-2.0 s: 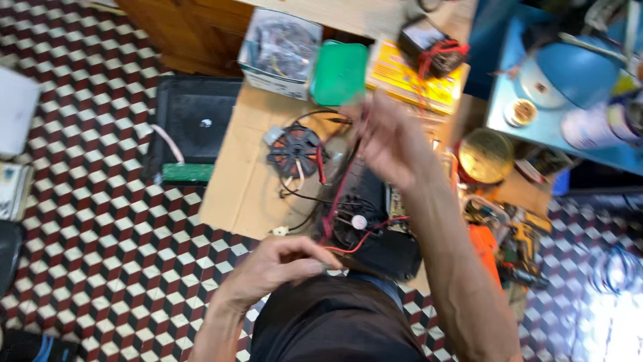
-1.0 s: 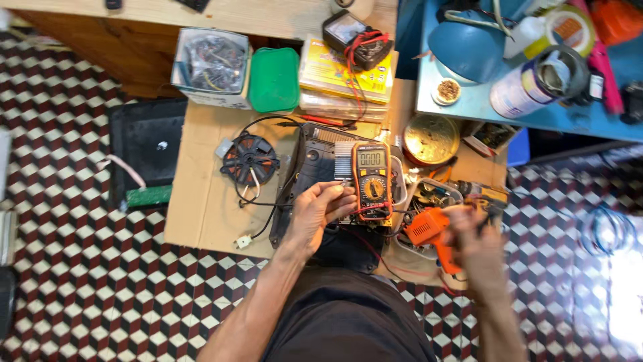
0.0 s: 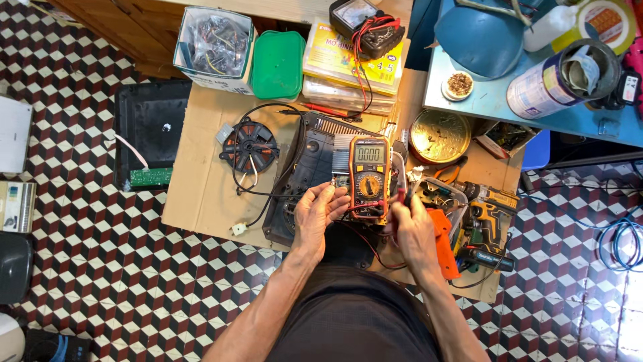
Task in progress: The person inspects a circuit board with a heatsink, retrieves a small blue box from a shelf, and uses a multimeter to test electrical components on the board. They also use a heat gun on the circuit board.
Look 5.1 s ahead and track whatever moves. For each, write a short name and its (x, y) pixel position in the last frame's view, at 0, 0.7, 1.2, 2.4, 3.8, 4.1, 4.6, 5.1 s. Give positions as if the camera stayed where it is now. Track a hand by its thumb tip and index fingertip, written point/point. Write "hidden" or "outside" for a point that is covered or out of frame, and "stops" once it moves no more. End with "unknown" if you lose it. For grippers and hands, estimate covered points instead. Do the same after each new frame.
red test probe with lead: (402, 198) (380, 184) (374, 184) (391, 180) (374, 226) (372, 230) (355, 228) (362, 239)
black test probe with lead: (410, 196) (386, 182) (381, 183) (397, 177) (380, 210) (379, 212) (393, 206) (411, 190)
left hand: (328, 187)/(333, 185) (344, 188)/(347, 188) (343, 185)/(347, 185) (345, 182)/(350, 183) (349, 188)/(353, 186) (357, 193)/(353, 185) (358, 191)/(355, 181) (365, 204)/(365, 194)
right hand: (398, 203)/(391, 204) (373, 188)/(381, 178) (373, 189)/(376, 181) (393, 184)/(392, 176) (373, 211)/(368, 208) (371, 213)/(366, 211) (384, 205)/(384, 197) (395, 185)/(393, 188)

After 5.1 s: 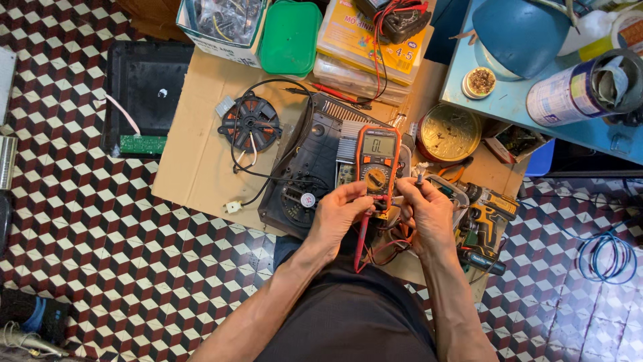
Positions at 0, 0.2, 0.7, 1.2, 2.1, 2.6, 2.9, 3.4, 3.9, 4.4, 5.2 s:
red test probe with lead: (362, 233) (361, 244) (359, 218) (354, 219) (344, 218) (350, 213) (351, 213) (353, 214) (356, 216) stops
black test probe with lead: (418, 188) (424, 193) (416, 185) (405, 186) (403, 205) (386, 227) stops
left hand: (369, 199)/(369, 187) (366, 211)/(374, 215) (382, 201)/(387, 201) (376, 204)/(378, 203) (366, 196)/(367, 199) stops
right hand: (402, 181)/(399, 184) (412, 185)/(405, 187) (402, 184)/(397, 188) (389, 186)/(387, 192) (407, 182)/(390, 180) (381, 206)/(370, 197) stops

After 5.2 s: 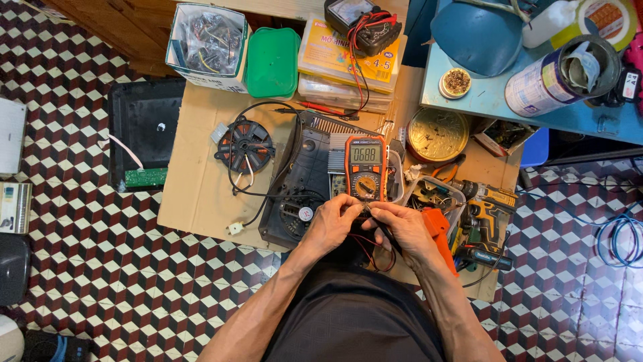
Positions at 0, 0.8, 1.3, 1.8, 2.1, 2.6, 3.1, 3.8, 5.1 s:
red test probe with lead: (354, 221) (354, 222) (354, 222) (354, 222) (354, 222) (350, 225) (337, 241) (313, 230) (294, 221)
black test probe with lead: (385, 230) (385, 231) (385, 231) (385, 231) (385, 232) (383, 234) (373, 260) (343, 246) hidden
left hand: (359, 205)/(358, 206) (358, 207)/(358, 208) (358, 207)/(358, 209) (359, 209)/(358, 210) (359, 208)/(358, 210) (354, 212)/(354, 213) (350, 226)/(351, 227) (321, 208)/(324, 212) (309, 193)/(318, 195)
right hand: (378, 209)/(369, 204) (378, 210)/(368, 205) (378, 212)/(369, 206) (379, 212)/(369, 207) (379, 212)/(368, 208) (375, 214)/(365, 209) (371, 237)/(364, 228) (340, 225)/(336, 215) (345, 203)/(395, 183)

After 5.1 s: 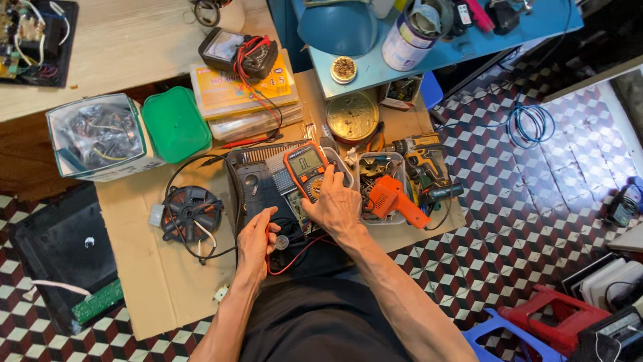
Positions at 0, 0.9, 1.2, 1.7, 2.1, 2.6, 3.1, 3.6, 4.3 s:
orange digital multimeter: (310, 175) (362, 113) (356, 114) (358, 122) stops
red test probe with lead: (267, 244) (287, 255) (291, 245) (293, 206) (294, 201) stops
left hand: (267, 212)/(277, 210) (282, 222)/(289, 218) (288, 209)/(292, 207) (295, 191)/(294, 186) stops
right hand: (302, 202)/(334, 163) (348, 129)/(380, 116) (343, 128)/(371, 112) (316, 185)/(312, 183) (311, 182)/(305, 180) stops

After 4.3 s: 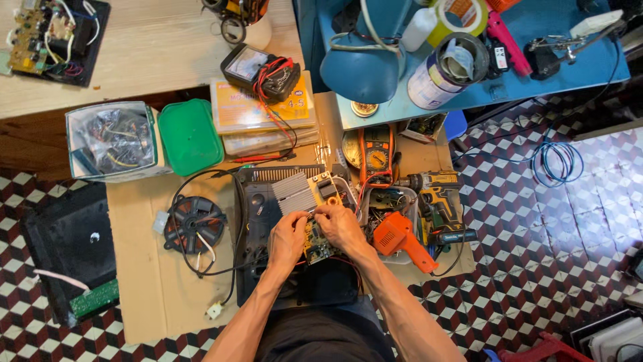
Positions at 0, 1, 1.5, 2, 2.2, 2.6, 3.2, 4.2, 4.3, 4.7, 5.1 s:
red test probe with lead: (299, 229) (296, 234) (296, 234) (296, 232) (295, 233) (296, 232) (297, 231) (297, 231) (297, 231) (297, 233) (288, 240)
black test probe with lead: (323, 215) (319, 221) (319, 222) (319, 222) (319, 222) (318, 222) (319, 221) (319, 220) (319, 220) (320, 223) (343, 226)
left hand: (304, 217)/(304, 213) (303, 223)/(303, 220) (302, 225)/(302, 222) (302, 226)/(302, 223) (302, 227)/(301, 224) (302, 227)/(301, 224) (302, 226)/(302, 224) (302, 225)/(302, 223) (302, 225)/(302, 222) (302, 227)/(301, 225) (290, 228)/(295, 223)
right hand: (317, 215)/(315, 212) (317, 219)/(313, 216) (317, 220)/(313, 218) (317, 220)/(312, 218) (317, 220)/(312, 219) (317, 220)/(312, 219) (317, 220)/(311, 219) (318, 219)/(312, 218) (319, 219)/(312, 218) (318, 221)/(312, 220) (339, 218)/(337, 224)

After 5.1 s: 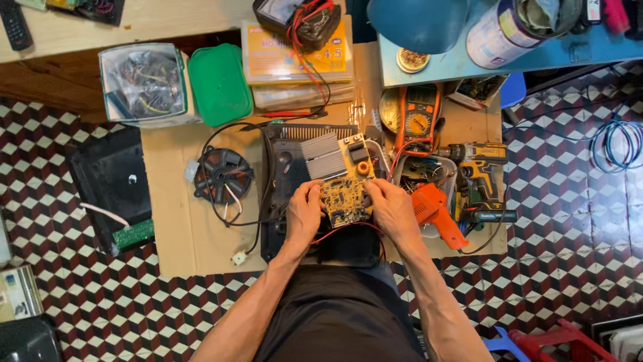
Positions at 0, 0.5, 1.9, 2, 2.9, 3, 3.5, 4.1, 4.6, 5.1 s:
red test probe with lead: (312, 201) (360, 234) hidden hidden hidden hidden hidden hidden hidden hidden
left hand: (316, 189)/(321, 185) (328, 186)/(331, 180) (339, 174)/(334, 170) (336, 167)/(331, 161) (324, 145)/(315, 138) (322, 149)/(306, 143) (317, 162)/(304, 164) (317, 164)/(303, 162) (314, 165)/(309, 161) (304, 180)/(291, 182)
right hand: (368, 185)/(366, 190) (351, 233)/(347, 229) (444, 210)/(456, 196) (436, 195)/(440, 185) (390, 214)/(397, 204) (420, 214)/(426, 205) (392, 163)/(400, 150) (411, 164)/(410, 163) (386, 182)/(398, 179) (383, 166)/(384, 173)

